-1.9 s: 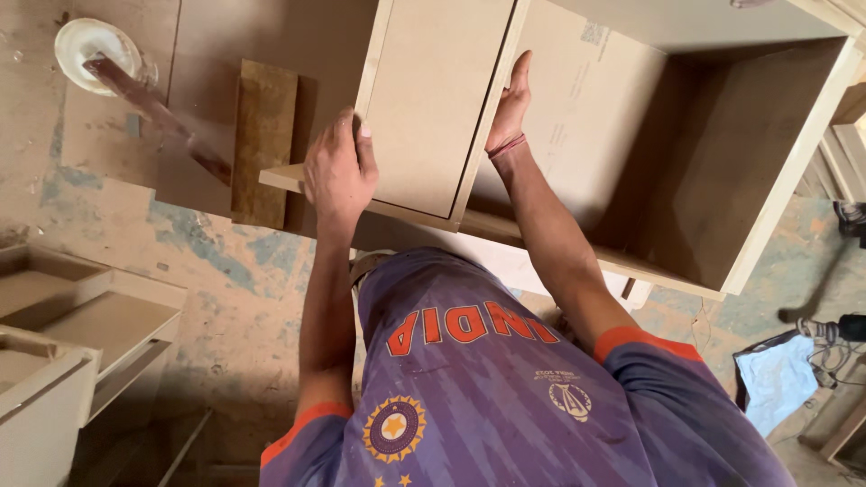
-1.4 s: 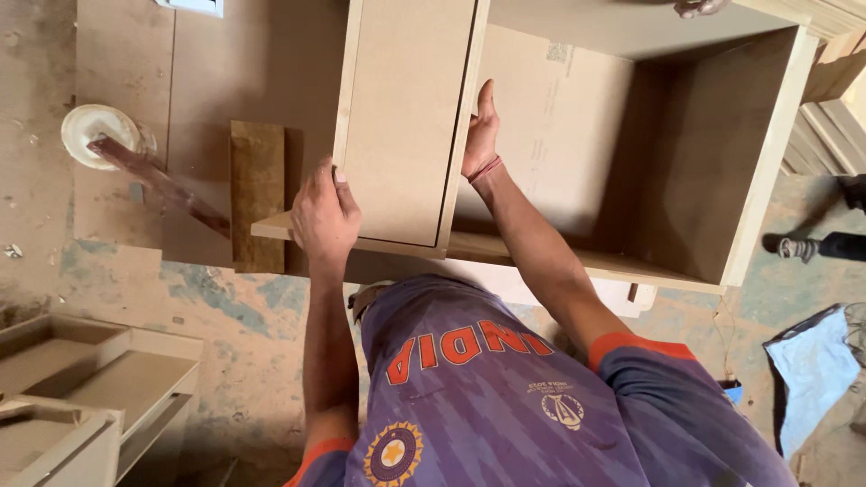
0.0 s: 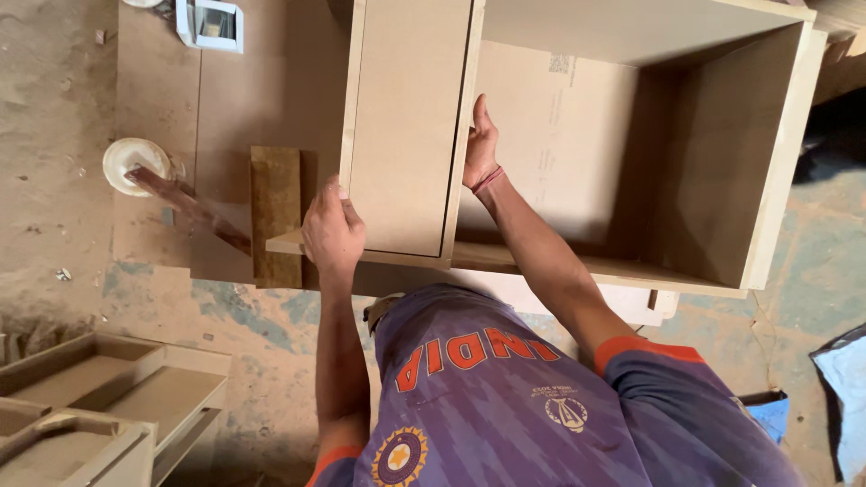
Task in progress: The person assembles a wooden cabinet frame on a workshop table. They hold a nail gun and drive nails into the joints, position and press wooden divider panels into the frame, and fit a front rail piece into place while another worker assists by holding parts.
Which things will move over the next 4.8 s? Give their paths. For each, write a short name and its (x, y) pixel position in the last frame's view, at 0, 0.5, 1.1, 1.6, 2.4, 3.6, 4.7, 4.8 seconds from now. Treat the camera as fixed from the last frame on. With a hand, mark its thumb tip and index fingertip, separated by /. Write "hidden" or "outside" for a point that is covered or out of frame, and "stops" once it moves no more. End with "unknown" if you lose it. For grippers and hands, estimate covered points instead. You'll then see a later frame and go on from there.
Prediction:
left hand: (341, 198)/(336, 177) (342, 198)/(334, 174) (349, 200)/(337, 171) (345, 197)/(337, 175) (343, 193)/(337, 180) (453, 272)/(443, 263) (460, 289)/(472, 272) (466, 282)/(462, 262)
right hand: (485, 88)/(430, 92) (480, 88)/(433, 88) (477, 87)/(433, 89) (477, 90)/(439, 93) (473, 101)/(449, 104) (469, 87)/(442, 87) (479, 92)/(449, 80) (480, 91)/(450, 82)

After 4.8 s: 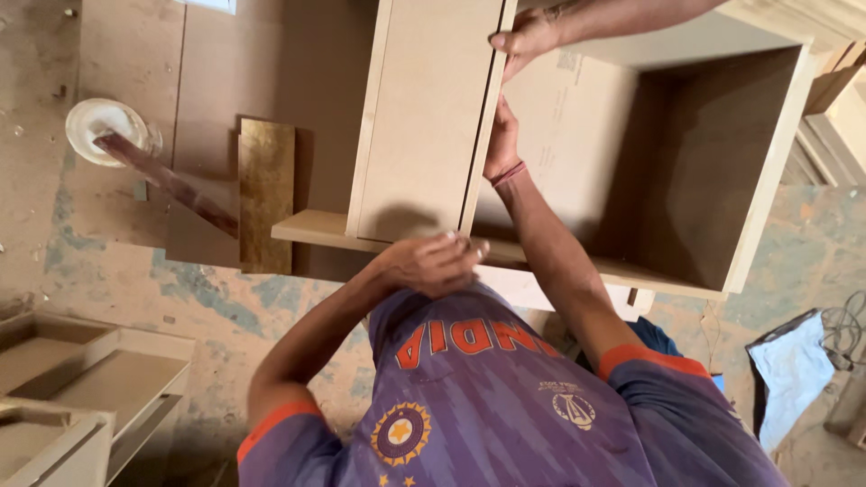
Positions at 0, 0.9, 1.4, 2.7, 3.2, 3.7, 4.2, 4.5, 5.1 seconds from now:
narrow rectangular MDF panel: (430, 97) (421, 107) (424, 100) (400, 122) (422, 131) (438, 106) (442, 100) (426, 86) (414, 72)
left hand: (475, 276)/(473, 256) (347, 196)/(345, 192) (348, 195)/(346, 193) (339, 190)/(340, 187) (343, 193)/(343, 190) (359, 191)/(351, 184) (346, 201)/(337, 189) (275, 219)/(271, 193) (249, 229)/(201, 212)
right hand: (498, 80)/(467, 67) (485, 108)/(459, 99) (484, 109)/(455, 105) (484, 100)/(450, 92) (486, 99)/(449, 91) (493, 103)/(462, 93) (496, 111)/(467, 101) (494, 96)/(453, 90) (475, 89)/(443, 79)

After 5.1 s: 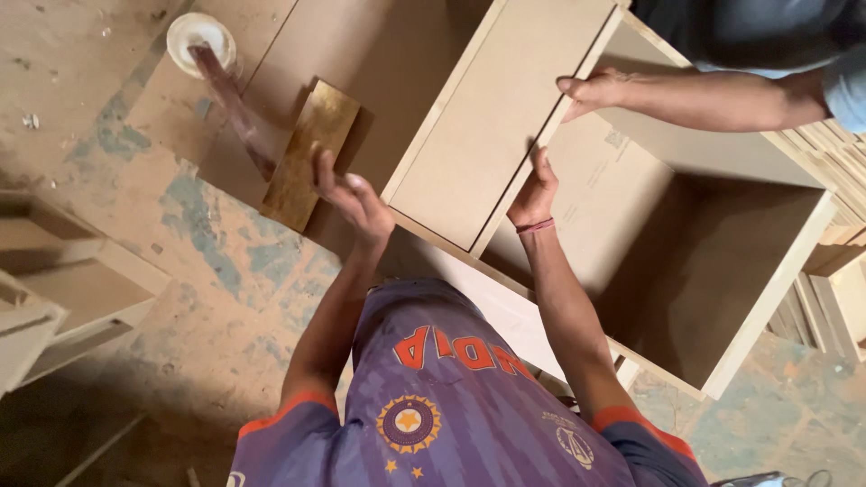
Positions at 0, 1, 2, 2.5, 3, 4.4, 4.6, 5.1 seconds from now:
narrow rectangular MDF panel: (505, 115) (495, 106) (482, 101) (488, 96) (488, 104) (486, 108) (493, 110) (505, 105)
left hand: (353, 177)/(328, 152) (360, 158)/(361, 147) (358, 152)/(352, 148) (355, 147)/(350, 147) (366, 154)/(339, 147) (371, 154)/(369, 152) (379, 152)/(377, 149) (386, 155)/(386, 151)
right hand: (547, 143)/(523, 129) (531, 138)/(512, 130) (506, 140)/(493, 135) (508, 135)/(492, 125) (510, 136)/(496, 133) (515, 135)/(498, 125) (523, 135)/(508, 121) (539, 128)/(524, 119)

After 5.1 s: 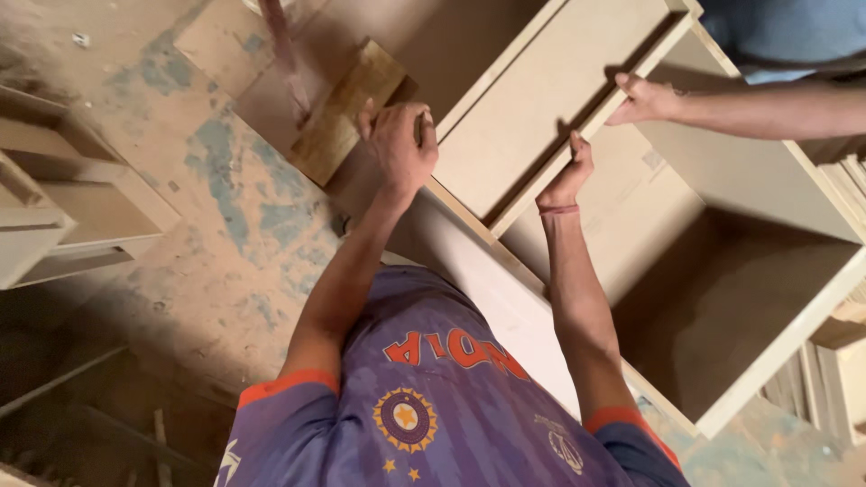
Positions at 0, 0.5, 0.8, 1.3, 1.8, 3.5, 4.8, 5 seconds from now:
narrow rectangular MDF panel: (552, 92) (539, 108) (552, 83) (544, 105) (560, 95) (523, 67) hidden hidden
left hand: (426, 112)/(427, 107) (431, 105)/(430, 103) (442, 111)/(432, 101) (472, 133)/(464, 129) (460, 160)/(465, 126) (695, 14)/(715, 8) unknown
right hand: (581, 121)/(568, 110) (579, 118)/(568, 112) (574, 120)/(558, 94) (582, 120)/(570, 113) (532, 210)/(527, 212) (506, 381)/(512, 378) (486, 356)/(496, 356) (492, 365)/(504, 361)

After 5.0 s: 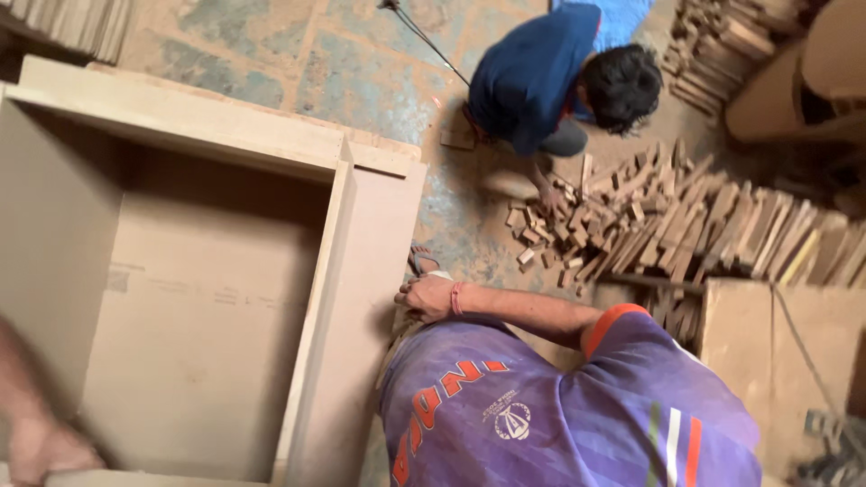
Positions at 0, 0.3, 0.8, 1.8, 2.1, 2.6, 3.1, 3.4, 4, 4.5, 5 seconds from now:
narrow rectangular MDF panel: hidden outside outside (95, 471) (97, 482) outside outside outside outside outside outside
right hand: (412, 316)/(404, 302) (406, 267)/(394, 258) (382, 293)/(368, 292) (244, 475)/(216, 472) (243, 480)/(222, 481) outside (261, 416)/(253, 402) (267, 423)/(258, 410) (269, 421)/(263, 410) (267, 419)/(263, 408) (270, 411)/(264, 400)

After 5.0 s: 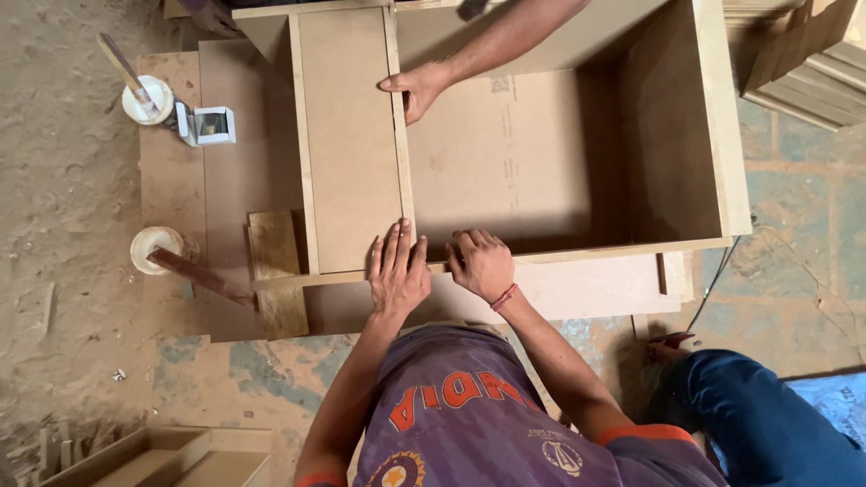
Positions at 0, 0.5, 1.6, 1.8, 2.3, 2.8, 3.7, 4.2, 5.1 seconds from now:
left hand: (420, 259)/(421, 236) (421, 257)/(423, 235) (424, 254)/(425, 233) (424, 253)/(426, 232) (430, 253)/(427, 230) (431, 253)/(426, 229) (435, 252)/(427, 228) (444, 263)/(426, 226) (391, 241)/(370, 216)
right hand: (450, 247)/(457, 238) (451, 244)/(459, 237) (456, 243)/(462, 234) (456, 242)/(463, 232) (458, 241)/(465, 231) (458, 241)/(465, 231) (460, 238)/(469, 230) (458, 237)/(468, 228) (456, 228)/(468, 218)

